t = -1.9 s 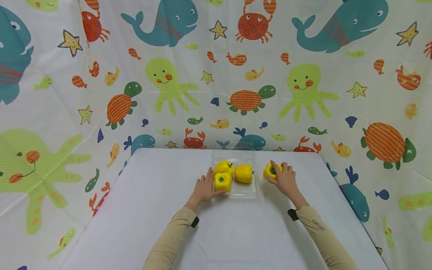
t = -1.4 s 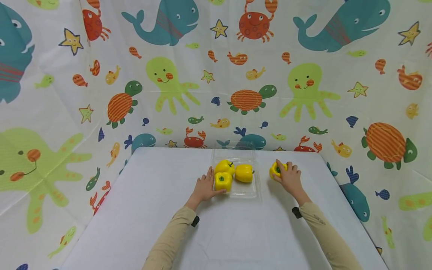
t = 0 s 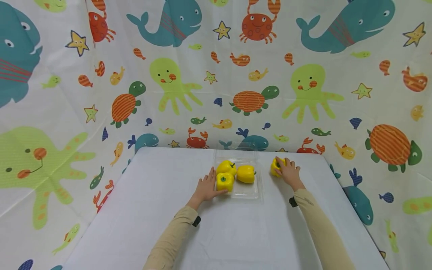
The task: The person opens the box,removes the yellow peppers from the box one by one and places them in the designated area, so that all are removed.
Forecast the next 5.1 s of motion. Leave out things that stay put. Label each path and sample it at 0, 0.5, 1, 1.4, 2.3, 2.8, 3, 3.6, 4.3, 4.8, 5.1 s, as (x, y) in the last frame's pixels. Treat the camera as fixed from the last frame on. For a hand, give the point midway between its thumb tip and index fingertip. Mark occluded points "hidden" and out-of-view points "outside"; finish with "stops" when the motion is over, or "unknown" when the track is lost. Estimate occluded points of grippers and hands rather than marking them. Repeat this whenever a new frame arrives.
right hand: (273, 164) (271, 164) (271, 165) (271, 166) (270, 166) (268, 169) (265, 171) (254, 173) (248, 173) stops

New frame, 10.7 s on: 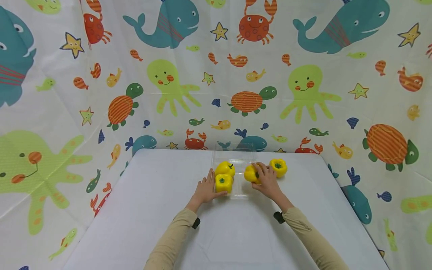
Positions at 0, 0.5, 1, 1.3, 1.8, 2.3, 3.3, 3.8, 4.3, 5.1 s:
yellow bell pepper: (253, 173) (256, 174) (260, 174) (263, 174) (267, 174) (271, 174) (282, 173) (288, 172) (292, 170) (297, 166)
right hand: (249, 174) (251, 174) (256, 174) (258, 174) (262, 174) (267, 173) (278, 172) (283, 169) (288, 168) (294, 164)

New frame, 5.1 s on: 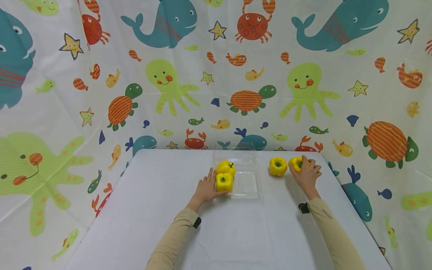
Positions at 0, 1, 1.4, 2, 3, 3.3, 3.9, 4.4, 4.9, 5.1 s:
right hand: (294, 162) (292, 164) (290, 165) (292, 169) (292, 168) (292, 168) (292, 170) (291, 173) (285, 176) (280, 176)

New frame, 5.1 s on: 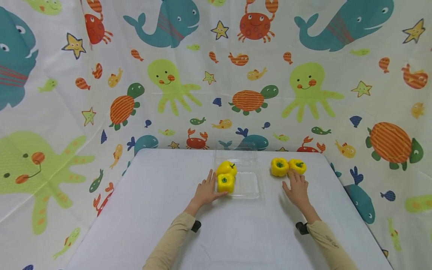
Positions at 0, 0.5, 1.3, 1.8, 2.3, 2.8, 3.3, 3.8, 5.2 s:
right hand: (282, 177) (271, 176) (254, 177) (242, 178) (234, 178) (227, 179) (222, 180) (219, 180) (217, 183)

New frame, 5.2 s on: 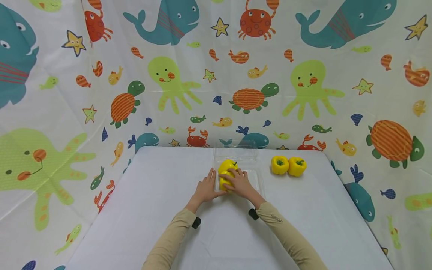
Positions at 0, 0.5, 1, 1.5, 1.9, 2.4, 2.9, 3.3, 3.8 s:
yellow bell pepper: (227, 181) (227, 181) (228, 180) (230, 180) (233, 178) (242, 178) (249, 178) (257, 178) (263, 178)
right hand: (217, 181) (218, 181) (219, 177) (221, 176) (225, 176) (233, 176) (240, 177) (247, 178) (254, 177)

